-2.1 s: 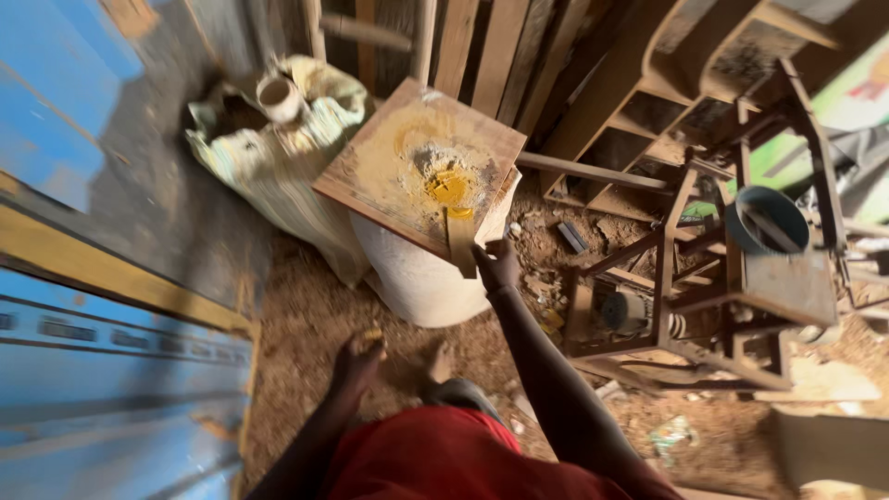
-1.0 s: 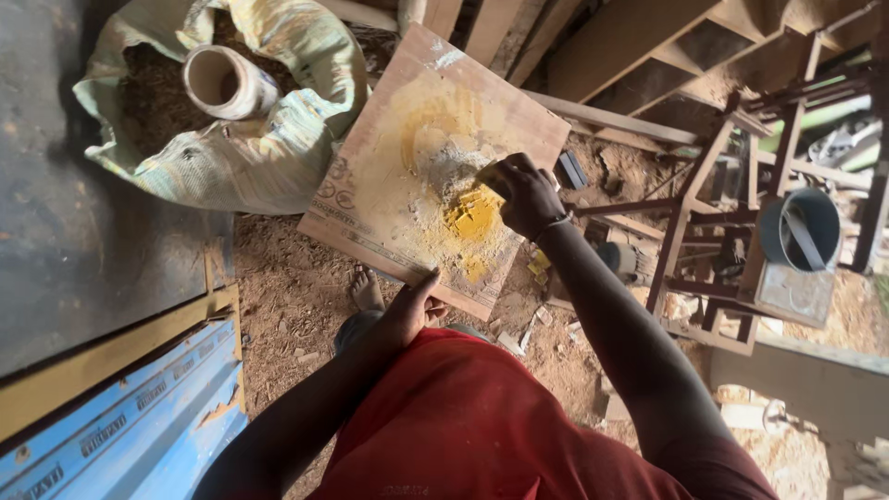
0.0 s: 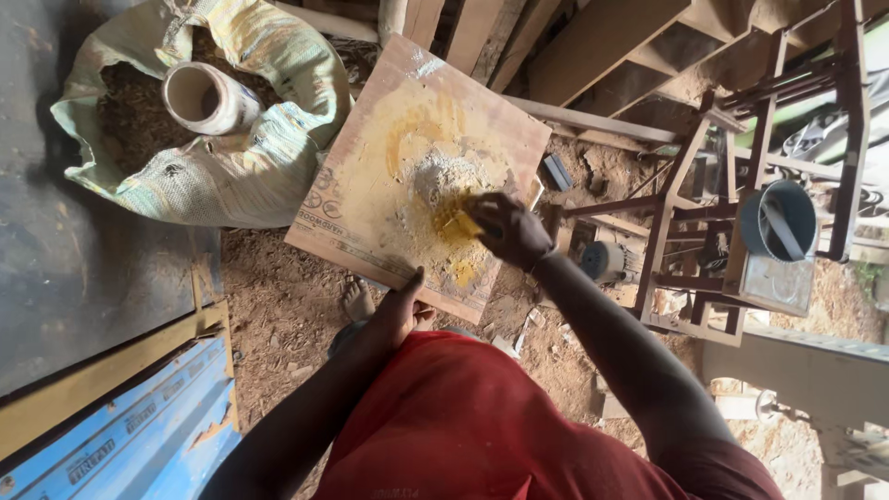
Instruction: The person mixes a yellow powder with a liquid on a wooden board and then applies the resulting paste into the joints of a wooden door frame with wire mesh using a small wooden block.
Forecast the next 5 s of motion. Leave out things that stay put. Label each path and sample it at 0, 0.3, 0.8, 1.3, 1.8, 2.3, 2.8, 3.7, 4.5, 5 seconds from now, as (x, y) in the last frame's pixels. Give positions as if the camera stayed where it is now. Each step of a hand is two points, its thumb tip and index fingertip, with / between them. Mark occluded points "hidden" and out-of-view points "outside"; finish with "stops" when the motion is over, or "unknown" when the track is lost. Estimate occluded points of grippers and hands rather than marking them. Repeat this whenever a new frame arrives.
small flat wooden scraper: (474, 219) (479, 212) (470, 219) (466, 220) (469, 218) (479, 232) (461, 218) (589, 422) outside outside
small folded piece of sandpaper: hidden hidden hidden hidden hidden hidden hidden (578, 468) outside outside
left hand: (417, 274)/(423, 282) (417, 275)/(426, 288) (417, 275)/(424, 285) (414, 274)/(424, 290) (415, 276)/(427, 292) (415, 272)/(428, 292) (411, 274)/(425, 294) (557, 493)/(575, 483) outside outside
right hand: (477, 233)/(466, 210) (489, 222)/(472, 200) (485, 227)/(465, 213) (478, 223)/(452, 214) (478, 226)/(464, 212) (497, 244)/(467, 224) (478, 231)/(455, 213) (587, 425)/(583, 397) outside outside

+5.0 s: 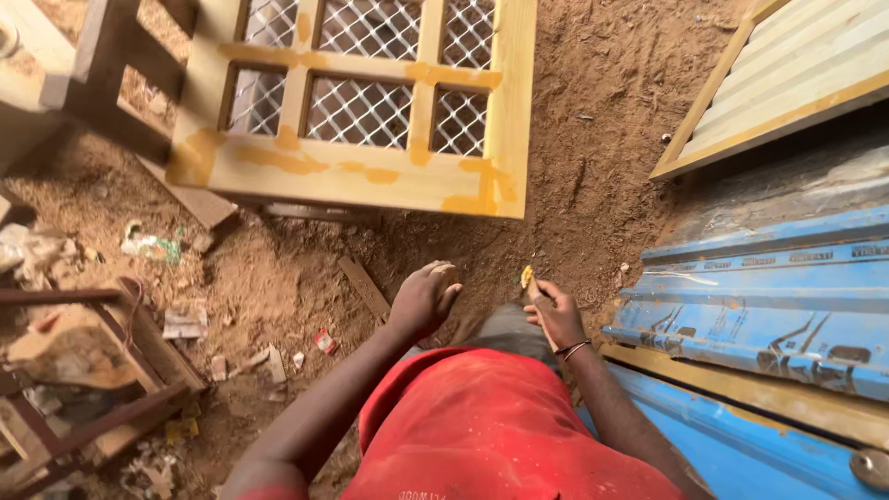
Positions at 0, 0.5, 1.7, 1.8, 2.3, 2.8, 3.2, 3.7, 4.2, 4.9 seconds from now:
small flat wooden scraper: (538, 300) (636, 203) outside outside outside outside outside outside outside outside
small folded piece of sandpaper: (442, 268) hidden hidden hidden hidden outside outside outside hidden hidden
left hand: (458, 286)/(451, 272) (572, 201)/(546, 164) outside outside outside outside outside outside stops
right hand: (536, 293)/(533, 281) (631, 188)/(621, 185) outside outside outside outside outside outside outside outside

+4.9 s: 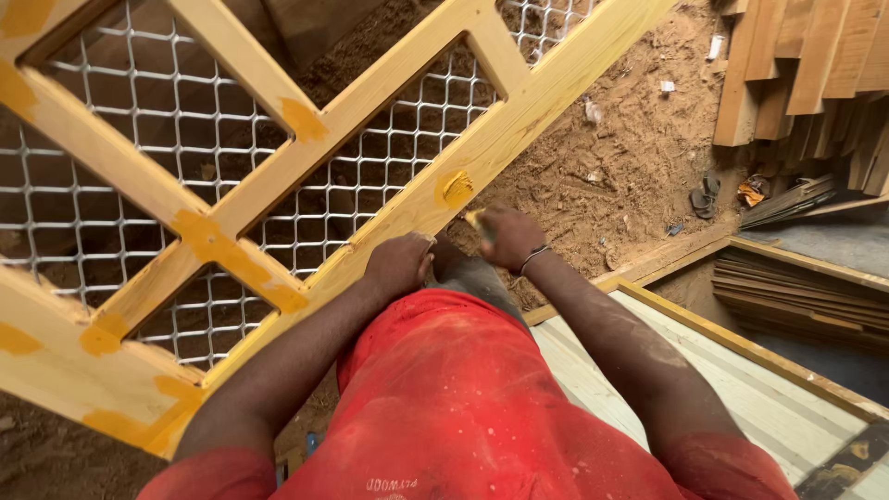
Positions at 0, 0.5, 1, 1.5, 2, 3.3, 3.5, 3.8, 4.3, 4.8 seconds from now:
small flat wooden scraper: (476, 222) (455, 186) (475, 193) (458, 220) (463, 207) (466, 187) (461, 209) (467, 203) (475, 193) (449, 203)
right hand: (486, 240)/(484, 224) (456, 192)/(462, 186) (474, 198)/(483, 192) (460, 224)/(452, 214) (467, 230)/(465, 210) (472, 194)/(473, 185) (465, 218)/(465, 210) (465, 219)/(462, 193) (474, 207)/(481, 194) (452, 222)/(450, 200)

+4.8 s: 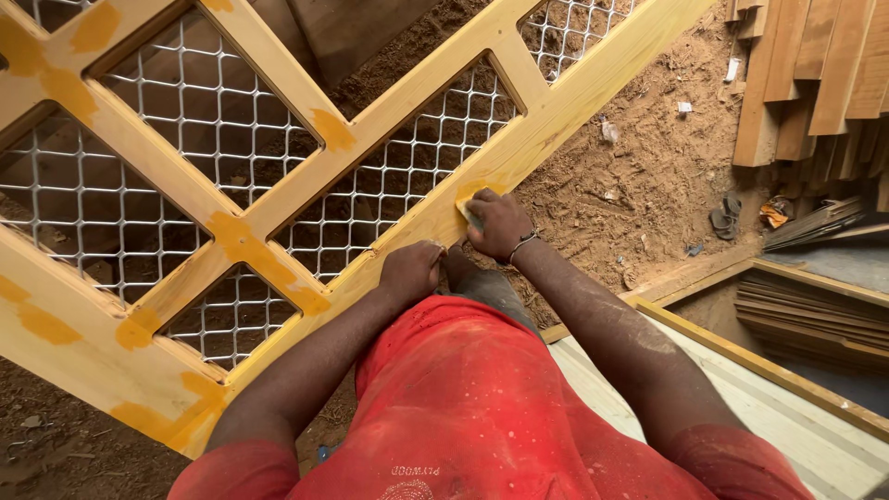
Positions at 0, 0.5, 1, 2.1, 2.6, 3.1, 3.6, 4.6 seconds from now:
small flat wooden scraper: (469, 210) (490, 197) (476, 239) (610, 209) (652, 200) (585, 145) (556, 172) (504, 193)
small folded piece of sandpaper: hidden hidden (433, 240) (549, 192) (540, 213) (532, 231) (468, 247) hidden
left hand: (437, 258)/(437, 257) (437, 258)/(440, 251) (430, 244)/(438, 240) (561, 223)/(556, 183) (595, 170)/(583, 130) (544, 247)/(539, 230) (479, 264)/(474, 248) (472, 280)/(477, 273)
right hand: (472, 227)/(470, 207) (496, 200)/(496, 190) (480, 243)/(473, 236) (624, 195)/(606, 179) (670, 185)/(646, 170) (585, 169)/(584, 139) (560, 193)/(558, 185) (501, 197)/(507, 193)

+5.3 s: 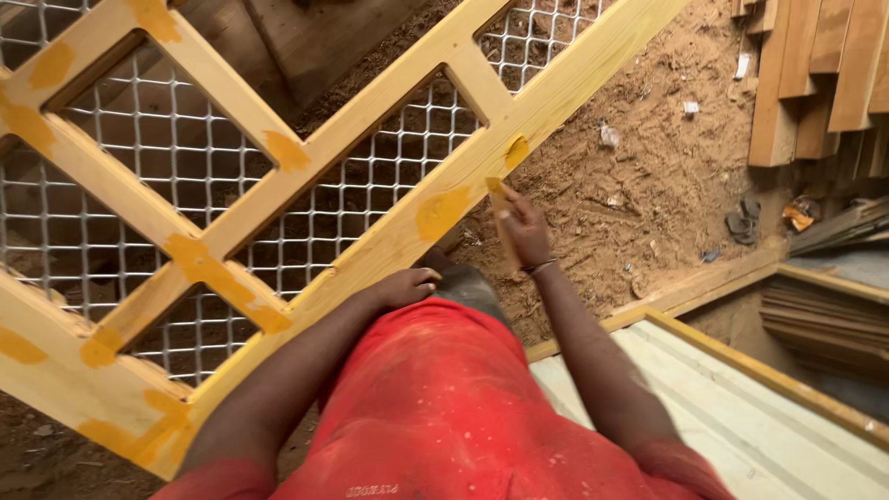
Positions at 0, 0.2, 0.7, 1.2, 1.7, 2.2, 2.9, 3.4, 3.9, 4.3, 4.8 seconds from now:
small flat wooden scraper: (503, 219) (485, 200) (470, 216) (494, 246) (546, 140) (525, 168) (573, 112) (553, 127) (511, 173) (454, 211) (424, 204)
left hand: (431, 289)/(438, 279) (430, 291)/(435, 280) (426, 296)/(430, 288) (423, 308)/(426, 304) (416, 297)/(419, 291) (421, 286)/(423, 276) (429, 285)/(434, 274) (429, 280)/(438, 269) (428, 280)/(438, 270) (430, 280)/(438, 271) (434, 284)/(437, 266)
right hand: (504, 213)/(500, 185) (483, 211)/(482, 186) (451, 235)/(470, 203) (505, 239)/(506, 222) (555, 131)/(551, 141) (531, 164)/(522, 170) (578, 125)/(575, 116) (556, 134)/(553, 132) (511, 176)/(512, 179) (452, 214)/(458, 212) (433, 232)/(424, 203)

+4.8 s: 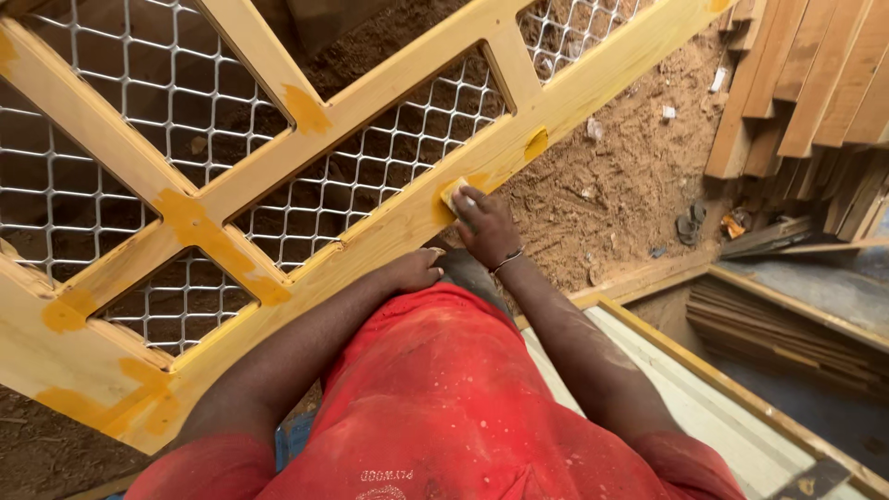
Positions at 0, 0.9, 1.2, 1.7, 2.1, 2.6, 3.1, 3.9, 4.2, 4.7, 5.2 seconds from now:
small flat wooden scraper: (454, 194) (457, 198) (462, 212) (456, 213) (446, 220) (565, 133) (525, 162) (543, 144) (549, 188) (518, 206) (513, 169)
right hand: (458, 223)/(455, 193) (458, 228)/(455, 199) (463, 227)/(467, 204) (457, 239)/(456, 211) (443, 233)/(450, 218) (559, 136)/(567, 127) (525, 166)/(527, 164) (540, 141)/(543, 152) (555, 171)/(542, 158) (510, 220)/(517, 208) (516, 177)/(520, 166)

